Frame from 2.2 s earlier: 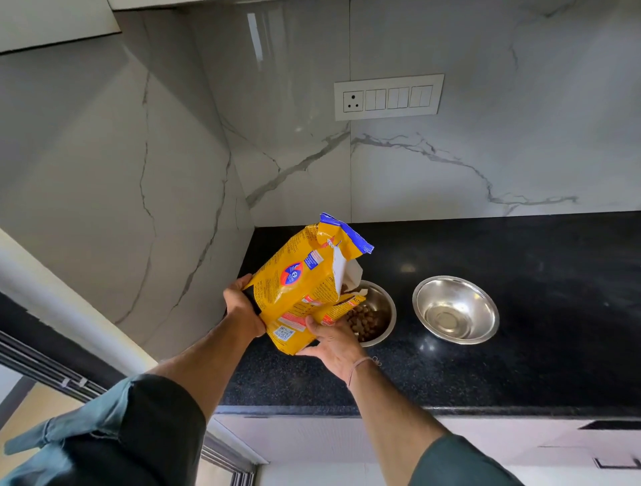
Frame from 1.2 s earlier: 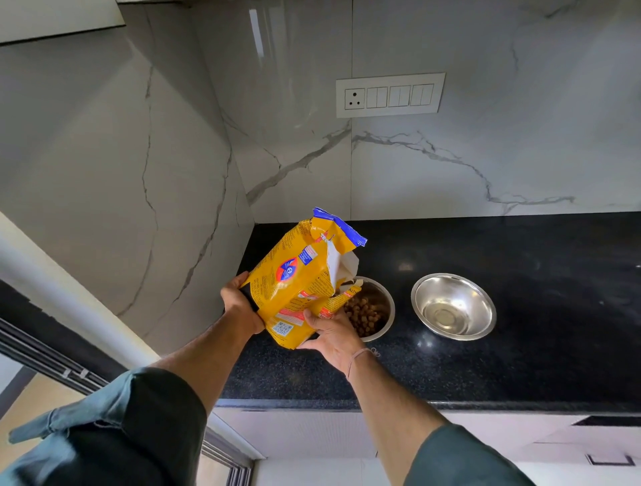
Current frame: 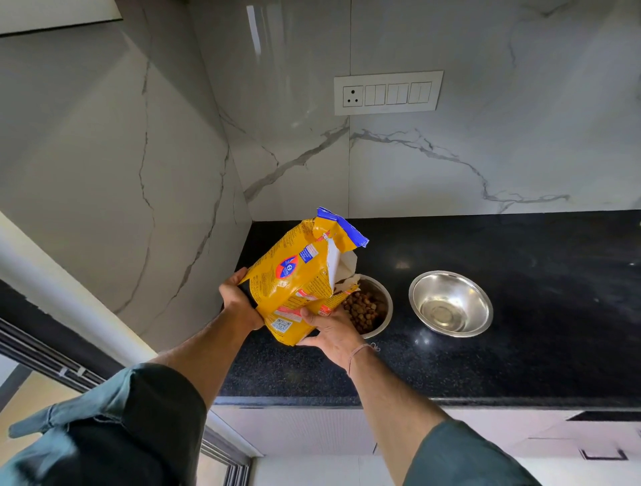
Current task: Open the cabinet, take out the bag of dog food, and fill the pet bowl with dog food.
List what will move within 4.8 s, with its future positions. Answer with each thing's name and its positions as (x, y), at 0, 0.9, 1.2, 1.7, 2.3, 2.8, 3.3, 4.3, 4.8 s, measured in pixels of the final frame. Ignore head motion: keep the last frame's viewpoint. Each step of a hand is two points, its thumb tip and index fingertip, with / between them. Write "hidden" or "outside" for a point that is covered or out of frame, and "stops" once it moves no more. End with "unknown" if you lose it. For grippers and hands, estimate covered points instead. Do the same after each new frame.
left hand: (244, 271)/(257, 277) (246, 269)/(260, 276) (245, 270)/(260, 275) (243, 277)/(256, 275) (244, 271)/(260, 267) (241, 255)/(253, 274) (243, 238)/(254, 255) unknown
right hand: (297, 314)/(302, 291) (291, 313)/(300, 291) (291, 312)/(300, 291) (289, 313)/(299, 291) (296, 312)/(307, 286) (295, 310)/(306, 285) (297, 300)/(306, 282) unknown

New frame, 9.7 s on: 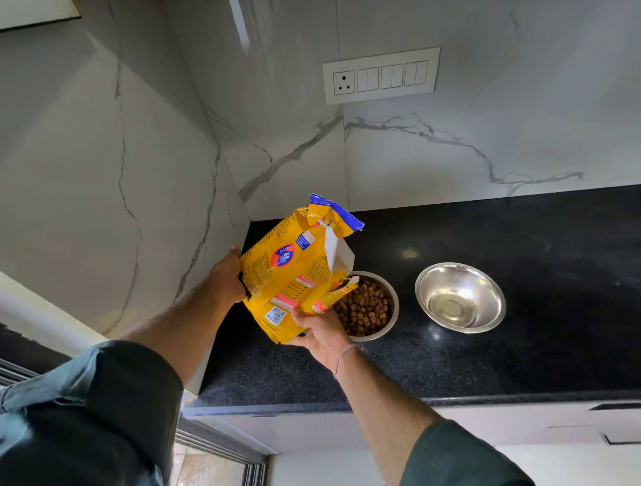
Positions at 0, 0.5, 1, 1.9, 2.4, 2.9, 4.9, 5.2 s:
left hand: (236, 246)/(243, 266) (239, 242)/(248, 261) (240, 242)/(250, 260) (240, 238)/(246, 262) (256, 269)/(243, 266) (250, 279)/(232, 257) (245, 244)/(246, 268) (237, 243)/(242, 261)
right hand: (287, 313)/(291, 293) (288, 313)/(293, 293) (295, 307)/(296, 290) (295, 309)/(297, 291) (297, 309)/(300, 290) (297, 307)/(298, 290) (302, 307)/(305, 289) (302, 307)/(306, 288)

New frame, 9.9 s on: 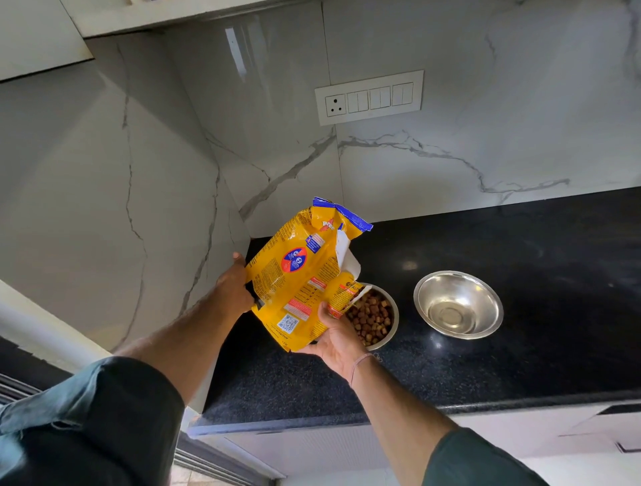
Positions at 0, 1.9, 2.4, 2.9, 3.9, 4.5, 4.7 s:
yellow dog food bag: (302, 275) (305, 278) (306, 280) (307, 280) (305, 281) (290, 286) (285, 279)
left hand: (238, 248)/(249, 270) (248, 295)/(238, 258) (248, 293)/(238, 262) (248, 287)/(235, 259) (254, 288)/(239, 275) (220, 283)/(239, 296) (216, 284)/(238, 293)

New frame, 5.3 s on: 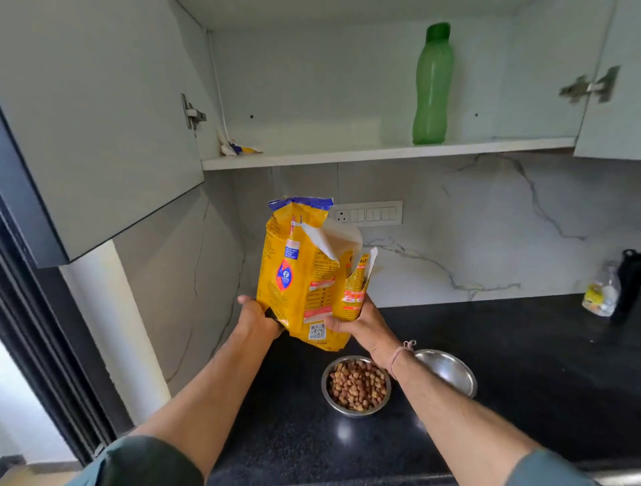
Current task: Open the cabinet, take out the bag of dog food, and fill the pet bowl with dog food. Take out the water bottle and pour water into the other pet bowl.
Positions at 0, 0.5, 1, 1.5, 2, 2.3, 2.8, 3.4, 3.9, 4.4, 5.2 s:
yellow dog food bag: (309, 276) (318, 149) (340, 84) (357, 93) (366, 97) (366, 100) (350, 107) (353, 104) (352, 107) (354, 106) (373, 99)
green water bottle: (434, 86) (434, 86) (434, 86) (434, 86) (434, 86) (434, 86) (434, 86) (434, 86) (434, 86) (432, 91) (444, 70)
left hand: (245, 287)/(270, 296) (247, 179)/(289, 174) (316, 107)/(312, 125) (337, 108)/(324, 127) (404, 99)/(351, 109) (387, 105)/(360, 111) (353, 115)/(317, 117) (346, 142)/(340, 114) (340, 149)/(323, 128) (350, 144)/(321, 125) (416, 113)/(397, 119)
right hand: (320, 321)/(332, 293) (339, 189)/(354, 165) (361, 108)/(373, 96) (368, 110)/(378, 100) (367, 113)/(378, 115) (359, 139)/(358, 120) (371, 147)/(379, 117) (364, 136)/(375, 127) (380, 111)/(402, 104) (408, 120)/(443, 107) (418, 114)/(447, 100)

